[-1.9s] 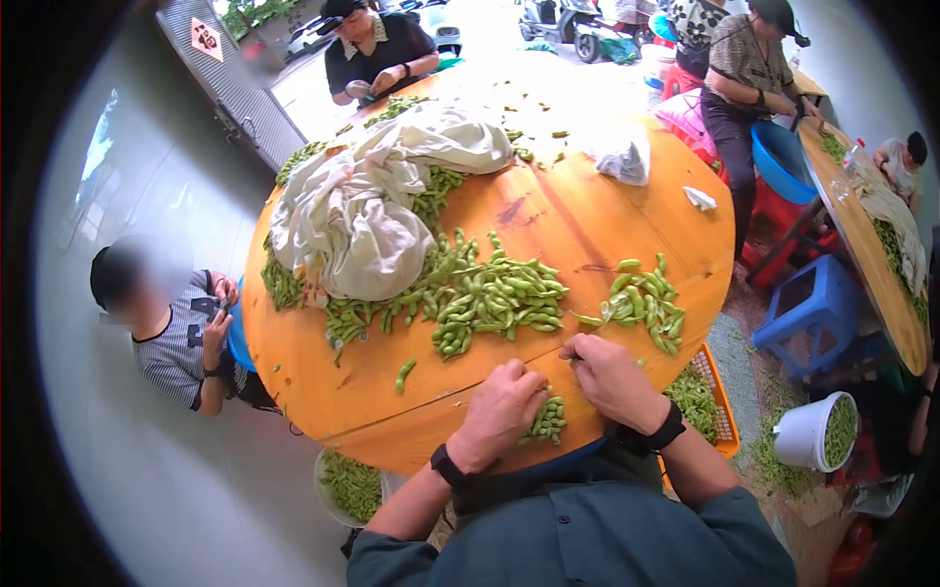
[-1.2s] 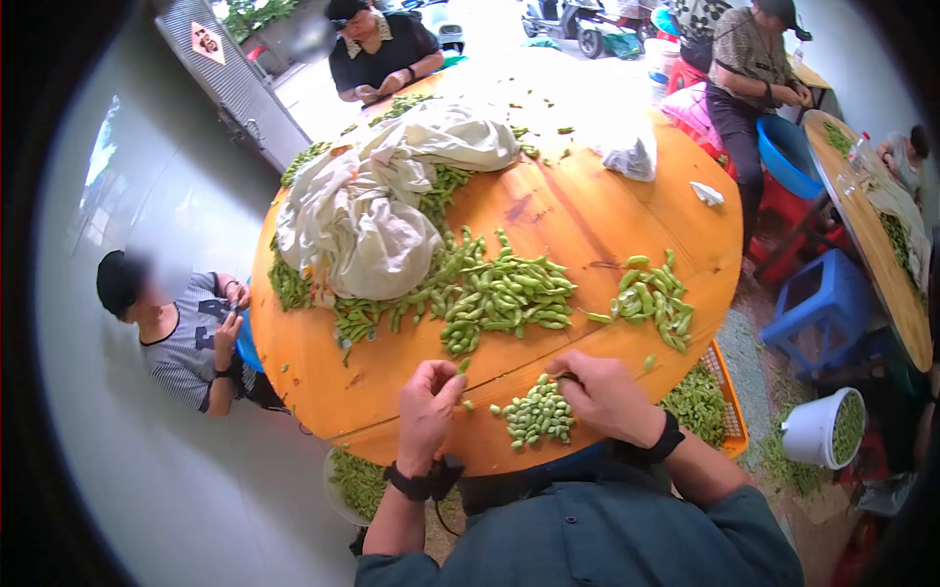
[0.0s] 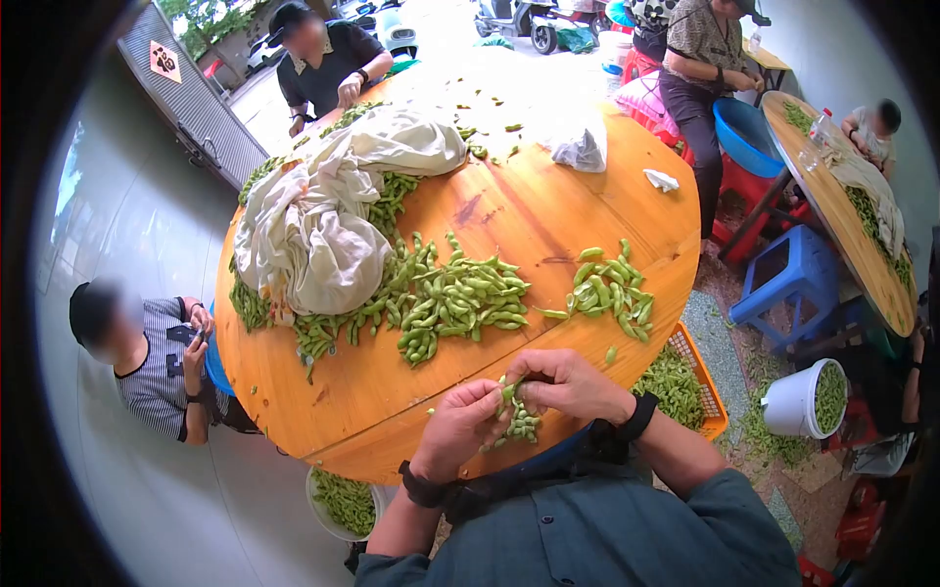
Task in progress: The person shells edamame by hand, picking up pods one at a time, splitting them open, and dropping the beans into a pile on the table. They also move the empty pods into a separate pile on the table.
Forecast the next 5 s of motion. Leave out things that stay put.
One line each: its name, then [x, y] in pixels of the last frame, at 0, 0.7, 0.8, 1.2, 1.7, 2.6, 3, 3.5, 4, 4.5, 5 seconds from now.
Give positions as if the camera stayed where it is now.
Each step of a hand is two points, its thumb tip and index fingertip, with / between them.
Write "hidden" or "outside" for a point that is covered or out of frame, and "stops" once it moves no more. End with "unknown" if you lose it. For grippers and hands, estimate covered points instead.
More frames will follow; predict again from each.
green edamame pod: [508, 392] [504, 381] [499, 379] [507, 384] [506, 389] [509, 379] [488, 377] [507, 387] [521, 389] [522, 375] [508, 368]
left hand: [498, 391]/[505, 395] [490, 371]/[499, 373] [487, 372]/[495, 377] [500, 381]/[502, 395] [498, 383]/[505, 400] [503, 380]/[508, 387] [490, 377]/[486, 372] [515, 391]/[508, 386] [521, 406]/[513, 397] [513, 389]/[509, 380] [495, 379]/[492, 373]
right hand: [521, 394]/[510, 391] [519, 378]/[515, 382] [520, 370]/[520, 374] [510, 386]/[505, 378] [510, 390]/[504, 377] [518, 379]/[511, 370] [521, 367]/[517, 361] [521, 377]/[522, 368] [524, 381]/[525, 376] [526, 369]/[526, 365] [531, 375]/[517, 352]

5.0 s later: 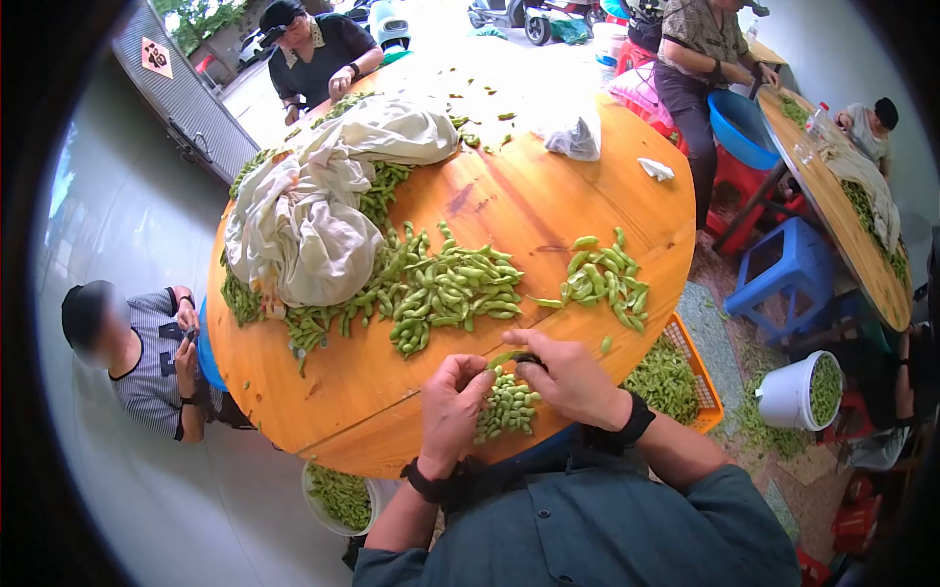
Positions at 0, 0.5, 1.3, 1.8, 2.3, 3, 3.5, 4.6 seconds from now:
green edamame pod: [502, 358] [509, 371] [500, 370] [500, 369] [505, 370] [512, 379] [531, 368] [586, 250]
left hand: [489, 370]/[486, 364] [502, 375]/[499, 377] [494, 371]/[495, 370] [487, 364]/[494, 374] [496, 364]/[499, 379] [497, 369]/[510, 378] [516, 369]/[528, 377] [448, 395]/[444, 390]
right hand: [526, 365]/[511, 342] [519, 376]/[512, 362] [511, 373]/[514, 366] [512, 371]/[513, 365] [514, 371]/[510, 372] [525, 377]/[521, 375] [536, 381]/[534, 364] [592, 279]/[581, 266]

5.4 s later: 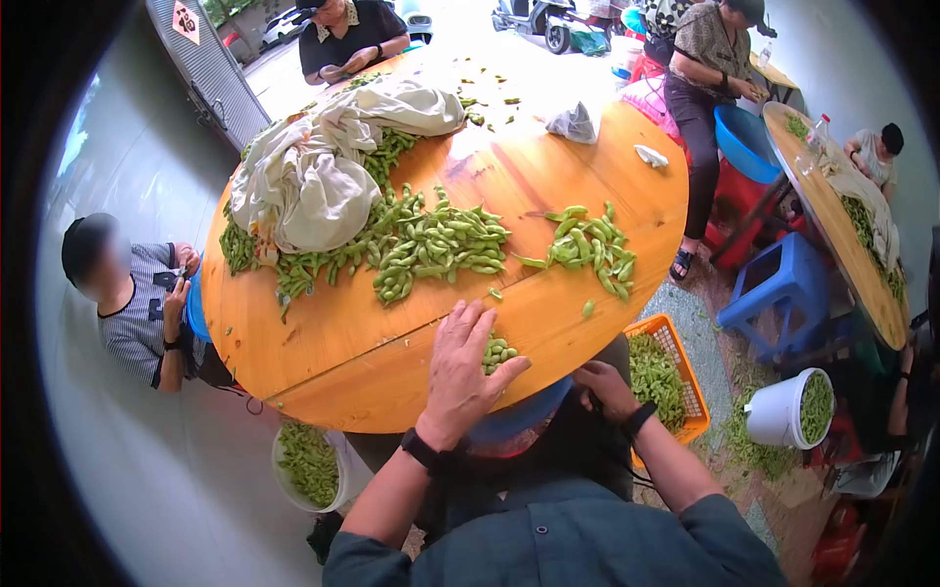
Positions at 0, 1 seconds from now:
pile of shelled beans: [495, 355] [529, 408]
left hand: [520, 362]/[488, 312] [514, 454]/[530, 443]
right hand: [573, 371]/[570, 373] [573, 431]/[580, 432]

